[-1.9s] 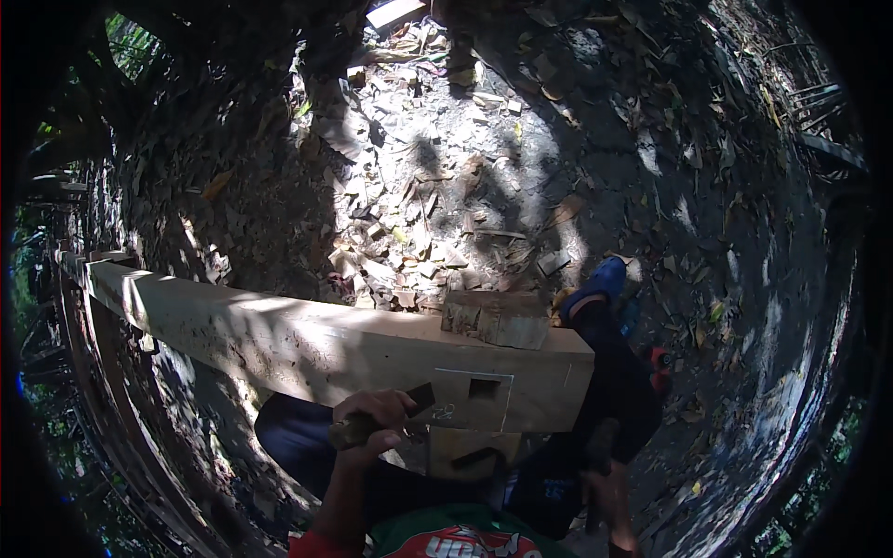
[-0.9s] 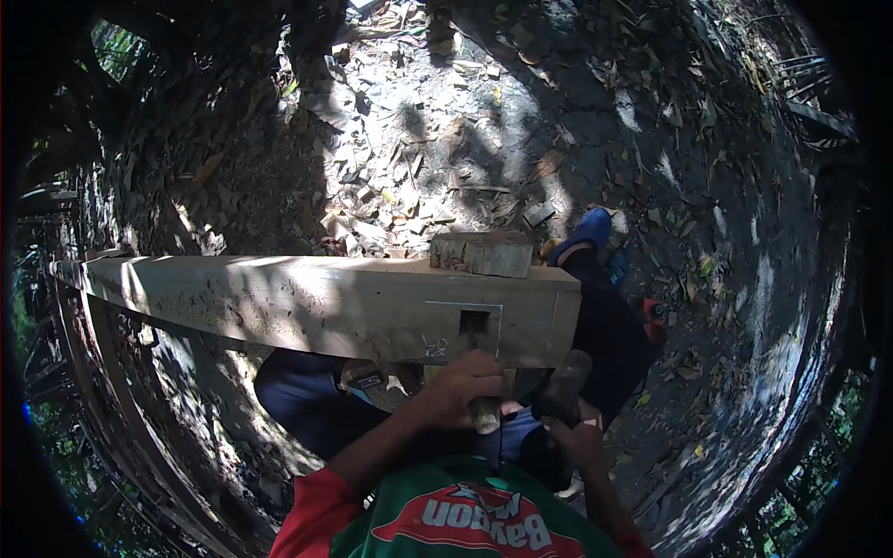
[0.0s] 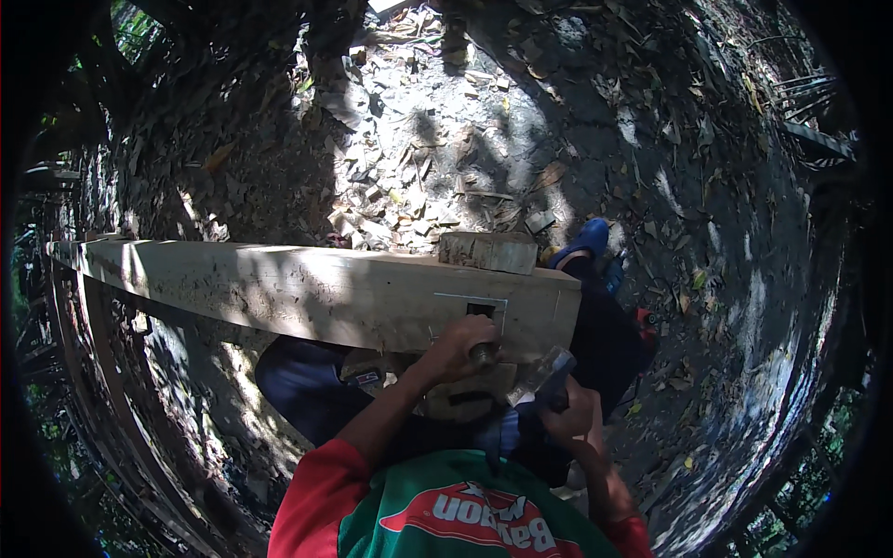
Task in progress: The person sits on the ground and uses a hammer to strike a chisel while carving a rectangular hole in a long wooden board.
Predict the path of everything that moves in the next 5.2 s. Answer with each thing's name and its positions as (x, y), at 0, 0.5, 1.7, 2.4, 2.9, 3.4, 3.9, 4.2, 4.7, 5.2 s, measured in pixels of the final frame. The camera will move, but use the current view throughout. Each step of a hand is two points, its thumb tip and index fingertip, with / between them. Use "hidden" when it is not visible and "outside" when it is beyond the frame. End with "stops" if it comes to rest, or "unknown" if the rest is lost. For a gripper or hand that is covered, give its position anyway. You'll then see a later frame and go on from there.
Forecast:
wood chisel: (483, 342) (414, 299) hidden (494, 323) (483, 322) (506, 332) (491, 357) (491, 357) (445, 349) (481, 311)
hammer with wooden handle: (555, 391) (587, 400) (508, 357) hidden (691, 455) (623, 421) (596, 406) stops
left hand: (492, 364)/(491, 351) (436, 281)/(426, 252) (517, 322)/(513, 308) (522, 308)/(503, 302) (511, 307)/(495, 304) (532, 320)/(517, 308) (485, 352)/(467, 290) (469, 379)/(433, 309) (478, 348)/(457, 353) (514, 320)/(498, 321)
right hand: (538, 404)/(550, 386) (577, 416)/(581, 408) (510, 380)/(523, 362) unknown

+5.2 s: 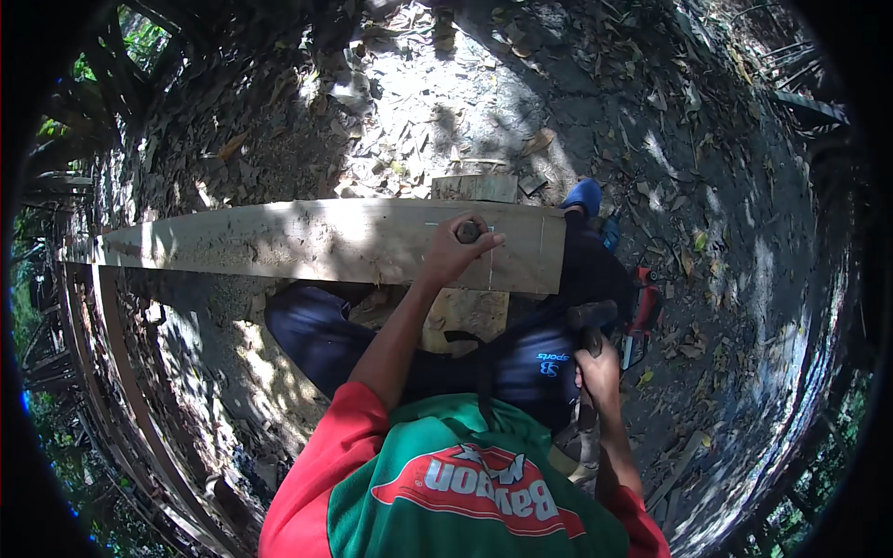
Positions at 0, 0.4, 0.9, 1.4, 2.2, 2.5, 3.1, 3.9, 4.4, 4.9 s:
wood chisel: (467, 233) (476, 232) (489, 223) (482, 232) (478, 255) (471, 260) (432, 228) (474, 228) (489, 216) (498, 222)
hammer with wooden handle: (592, 336) (748, 344) (557, 220) hidden (588, 337) (593, 329) (592, 321) (635, 284) (698, 248) hidden
left hand: (499, 240)/(484, 242) (503, 240)/(487, 240) (513, 252)/(500, 240) (504, 247)/(491, 238) (507, 264)/(488, 260) (514, 265)/(496, 262) (468, 221)/(451, 224) (508, 232)/(494, 228) (516, 232)/(499, 228) (511, 235)/(502, 224)
right hand: (580, 352)/(583, 350) (682, 332)/(702, 313) (538, 261)/(550, 252) unknown

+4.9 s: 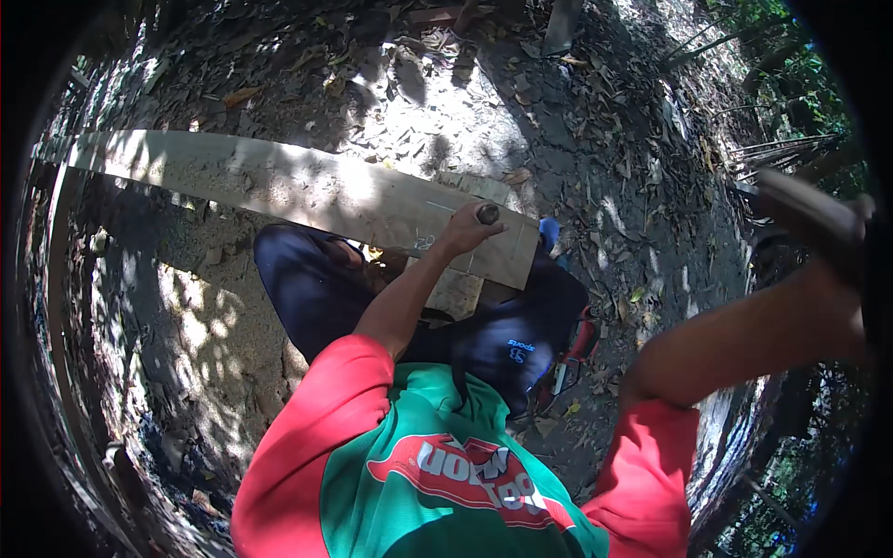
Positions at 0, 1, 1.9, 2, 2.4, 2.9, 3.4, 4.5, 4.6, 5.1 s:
wood chisel: (486, 216) (469, 227) (460, 205) (466, 212) (475, 210) (481, 212) (489, 214) (441, 178) (452, 156) (493, 262)
hammer with wooden handle: (823, 226) (540, 322) (547, 315) (551, 307) (679, 249) (581, 217) hidden (543, 308) (548, 311) (555, 320)
left hand: (496, 229)/(488, 220) (495, 237)/(479, 235) (492, 212)/(478, 214) (494, 220)/(481, 220) (499, 222)/(484, 222) (502, 225)/(489, 224) (508, 226)/(495, 222) (458, 156)/(448, 168) (468, 133)/(459, 140) (540, 286)/(522, 273)
right hand: (700, 227)/(690, 253) (530, 342)/(533, 342) (536, 333)/(540, 334) (537, 327)/(543, 328) (626, 242)/(643, 256) (567, 247)/(569, 241) unknown

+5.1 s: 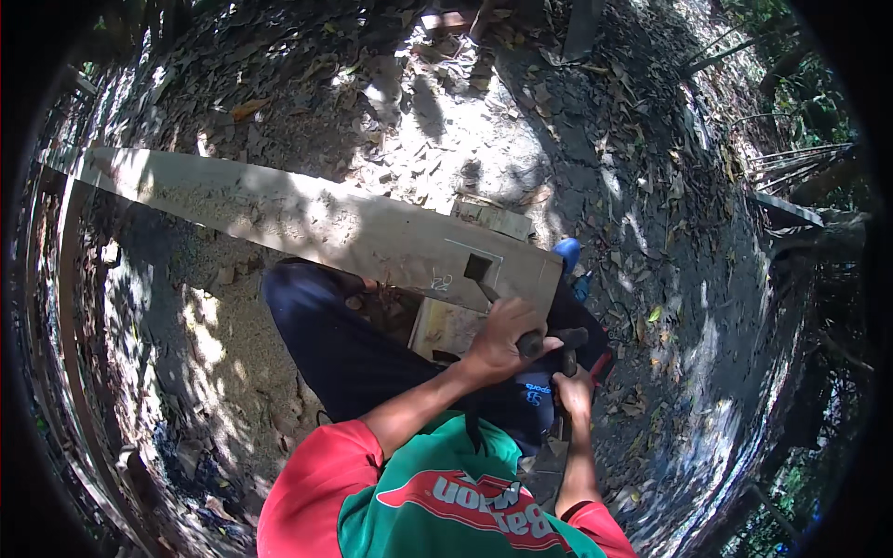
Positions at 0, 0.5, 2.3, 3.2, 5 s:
wood chisel: (509, 319) (499, 294) (513, 256) (509, 274) (501, 258)
left hand: (556, 345)/(538, 332) (535, 307)/(520, 301) (523, 265)/(512, 257) (502, 286)/(490, 243) (520, 267)/(510, 254)
right hand: (556, 376)/(560, 377) (559, 379)/(568, 383) (745, 394)/(753, 385) (553, 389)/(556, 392) unknown

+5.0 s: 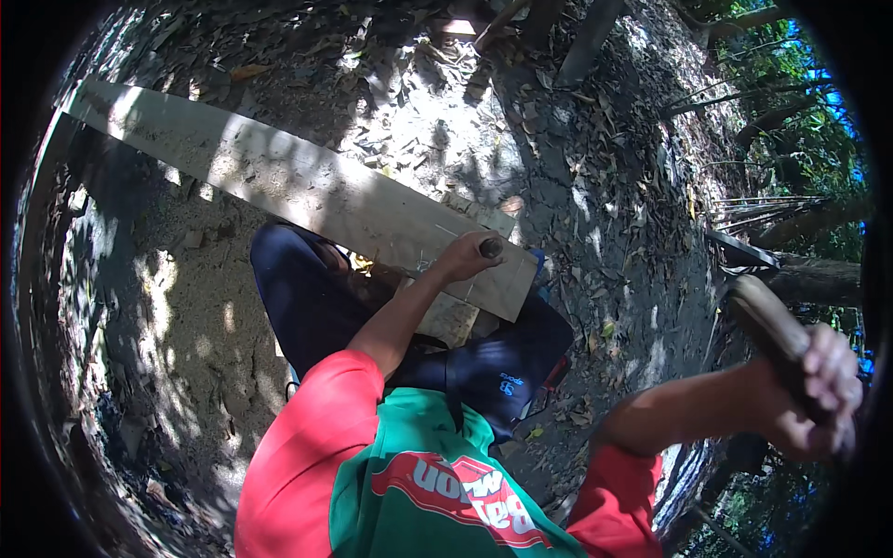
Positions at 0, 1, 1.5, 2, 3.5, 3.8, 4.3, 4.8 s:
wood chisel: (487, 248) (463, 256) (485, 243) (492, 254) (490, 340) (530, 315) (499, 294) (470, 285)
hammer with wooden handle: hidden (529, 370) (651, 320) hidden (508, 273) stops
left hand: (503, 259)/(495, 246) (491, 264)/(481, 259) (504, 248)/(490, 243) (508, 258)/(499, 246) (497, 375)/(513, 329) (365, 200)/(340, 185) stops

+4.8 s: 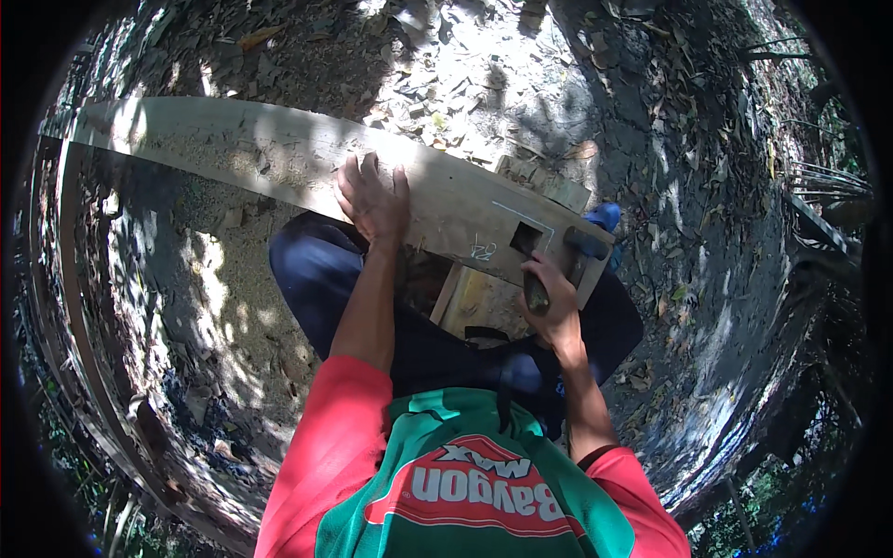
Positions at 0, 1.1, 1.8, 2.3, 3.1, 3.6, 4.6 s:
wood chisel: (533, 282) (536, 288) (541, 287) (558, 266) (565, 264) (558, 264) (582, 270)
right hand: (525, 298)/(530, 271) (518, 291)/(533, 271) (528, 296)/(539, 269) (546, 278)/(552, 260) (555, 275)/(556, 256) (548, 272)/(553, 254) (581, 271)/(587, 257)

